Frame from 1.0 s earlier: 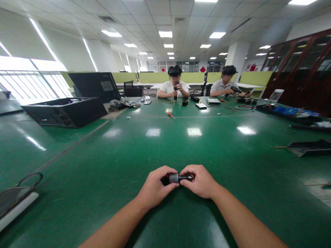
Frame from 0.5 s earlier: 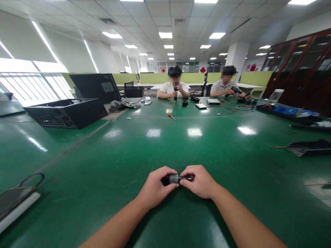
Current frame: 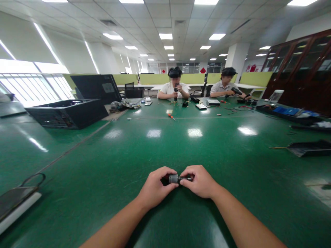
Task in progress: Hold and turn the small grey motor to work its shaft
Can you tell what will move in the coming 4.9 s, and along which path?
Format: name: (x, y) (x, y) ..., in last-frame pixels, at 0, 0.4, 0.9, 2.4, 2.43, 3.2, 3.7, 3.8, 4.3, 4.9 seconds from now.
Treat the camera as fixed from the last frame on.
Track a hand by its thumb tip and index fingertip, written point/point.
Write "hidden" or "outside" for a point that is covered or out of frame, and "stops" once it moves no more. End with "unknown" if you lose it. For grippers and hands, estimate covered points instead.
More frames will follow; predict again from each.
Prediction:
left hand: (177, 185)/(177, 176) (176, 184)/(177, 175) (176, 184)/(177, 175) (176, 182)/(176, 174) (176, 182)/(176, 173) (176, 182)/(176, 172) (175, 181)/(175, 172) stops
right hand: (182, 182)/(179, 181) (182, 181)/(180, 181) (182, 181)/(180, 181) (184, 180)/(183, 179) (184, 180)/(184, 179) (185, 179)/(184, 178) stops

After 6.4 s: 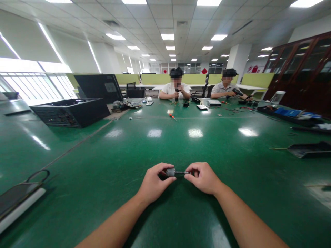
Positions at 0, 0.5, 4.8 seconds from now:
small grey motor with black shaft: (171, 172) (171, 173) (136, 189)
left hand: (174, 178)/(174, 169) (174, 178)/(174, 169) (140, 198)/(141, 185)

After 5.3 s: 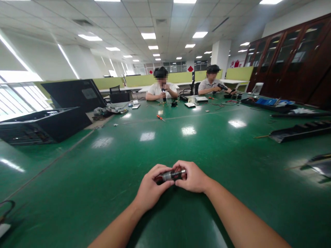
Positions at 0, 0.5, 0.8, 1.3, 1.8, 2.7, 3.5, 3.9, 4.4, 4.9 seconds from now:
right hand: (177, 184)/(173, 174) (178, 181)/(175, 174) (177, 181)/(176, 178) (177, 181)/(177, 179) (177, 181)/(178, 180) (177, 181)/(179, 180) (178, 181)/(180, 180) (178, 180)/(180, 179) stops

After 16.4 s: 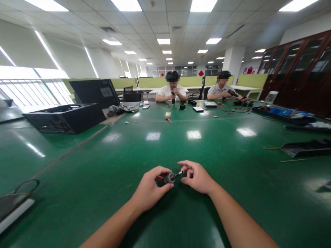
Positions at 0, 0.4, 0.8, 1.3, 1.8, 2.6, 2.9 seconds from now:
right hand: (182, 180)/(177, 164) (179, 188)/(174, 176) (179, 187)/(174, 179) (176, 185)/(174, 181) stops

